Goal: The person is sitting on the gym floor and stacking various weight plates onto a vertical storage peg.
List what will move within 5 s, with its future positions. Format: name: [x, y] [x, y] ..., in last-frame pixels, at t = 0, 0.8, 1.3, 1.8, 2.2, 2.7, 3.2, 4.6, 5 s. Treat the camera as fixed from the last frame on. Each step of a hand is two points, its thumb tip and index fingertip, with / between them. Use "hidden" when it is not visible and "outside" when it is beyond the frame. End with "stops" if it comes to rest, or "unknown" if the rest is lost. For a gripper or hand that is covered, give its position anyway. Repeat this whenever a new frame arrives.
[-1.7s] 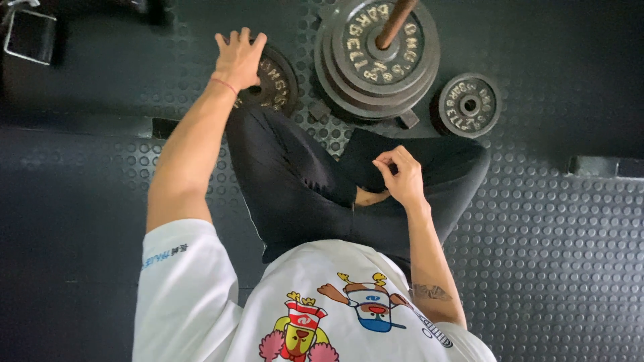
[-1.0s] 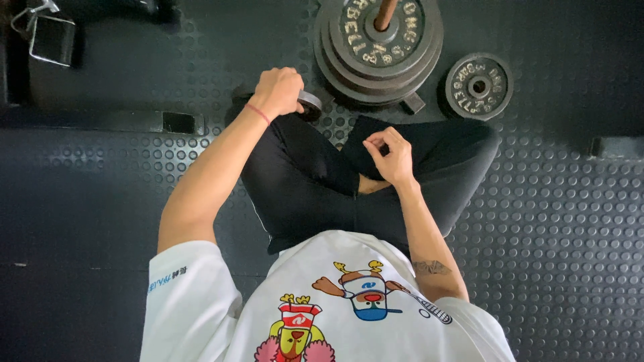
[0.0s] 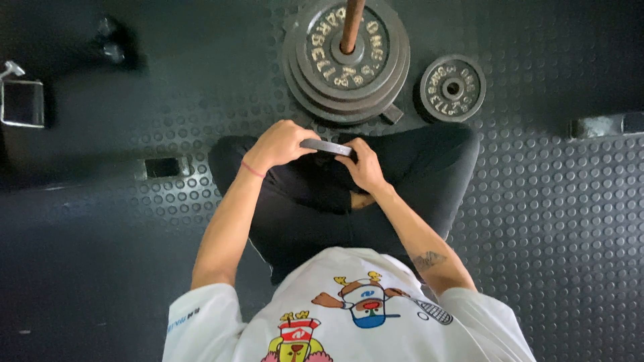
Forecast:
4 kg iron weight plate: [318, 149] [360, 69] [350, 49] [363, 38] [364, 51] [369, 29] outside [351, 44] [350, 45]
left hand: [317, 150]/[317, 144] [341, 78]/[332, 55] [332, 53]/[328, 41] [335, 45]/[334, 41] [316, 65]/[312, 44] [310, 56]/[304, 32] [301, 28]/[296, 2] [307, 46]/[312, 47] [305, 47]/[310, 53]
right hand: [337, 158]/[344, 148] [369, 62]/[389, 49] [353, 36]/[373, 22] [416, 25]/[417, 1] [408, 70]/[407, 58] [429, 37]/[427, 22] outside [396, 31]/[391, 35] [388, 31]/[408, 28]

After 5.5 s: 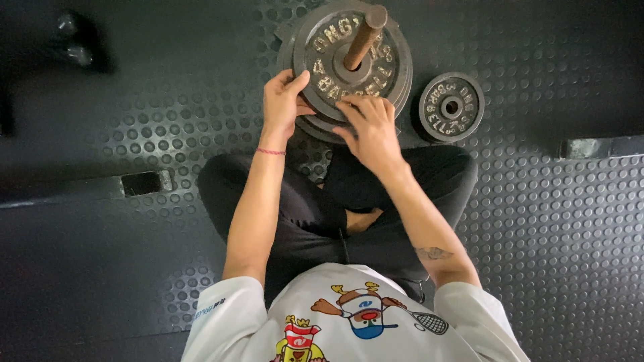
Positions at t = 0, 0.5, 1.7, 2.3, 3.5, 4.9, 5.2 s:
4 kg iron weight plate: [350, 63] [354, 69] [353, 86] stops
small 3 kg iron weight plate: [451, 107] [451, 107] [444, 107] [443, 124] [450, 129] [370, 19] [358, 43]
left hand: [305, 73]/[308, 77] [309, 79]/[301, 98] [304, 142]/[303, 138] [298, 154]/[301, 148] [336, 207]/[336, 201] outside/[294, 43] [307, 22]/[297, 59]
right hand: [338, 123]/[342, 104] [338, 126]/[345, 114] [469, 92]/[475, 88] [471, 129]/[477, 129] [457, 132]/[476, 126] outside outside

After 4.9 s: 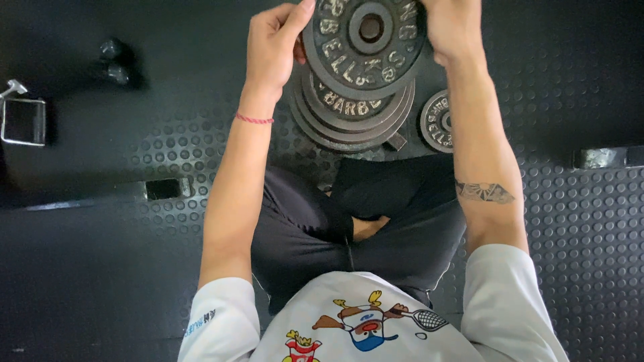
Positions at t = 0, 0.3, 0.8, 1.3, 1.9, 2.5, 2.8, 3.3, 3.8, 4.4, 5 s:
small 3 kg iron weight plate: [368, 30] [360, 53] [355, 73] [355, 74] [356, 73] [355, 73] [355, 72] [357, 80] stops
small 3 kg iron weight plate: [442, 122] [442, 122] [442, 122] [442, 122] [442, 122] [442, 122] [442, 122] [453, 121] [460, 127] [473, 149] [480, 138]
left hand: [308, 10]/[300, 51] [314, 36]/[305, 68] [315, 59]/[307, 63] [321, 60]/[309, 70] [322, 53]/[308, 47] [323, 51]/[308, 52] [322, 54]/[306, 59] [267, 135]/[257, 155] [277, 149]/[268, 161] [270, 138]/[266, 151] [291, 198]/[293, 208]
right hand: outside [392, 10]/[405, 5] [376, 35]/[396, 34] [377, 39]/[391, 45] [382, 36]/[395, 43] [379, 29]/[388, 31] [380, 41]/[392, 42] [457, 115]/[464, 82] [464, 126]/[485, 98] [498, 138]/[509, 134] [499, 123]/[508, 122]

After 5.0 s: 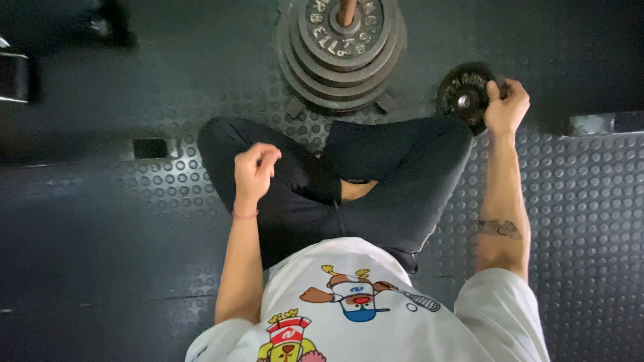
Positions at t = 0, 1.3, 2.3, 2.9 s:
small 3 kg iron weight plate: [469, 100] outside [342, 12] [345, 12]
left hand: [278, 150]/[279, 160] outside/[282, 10] [299, 4]/[296, 38] [305, 15]/[305, 52]
right hand: [489, 84]/[498, 84] outside [372, 17]/[393, 8] [341, 62]/[344, 54]

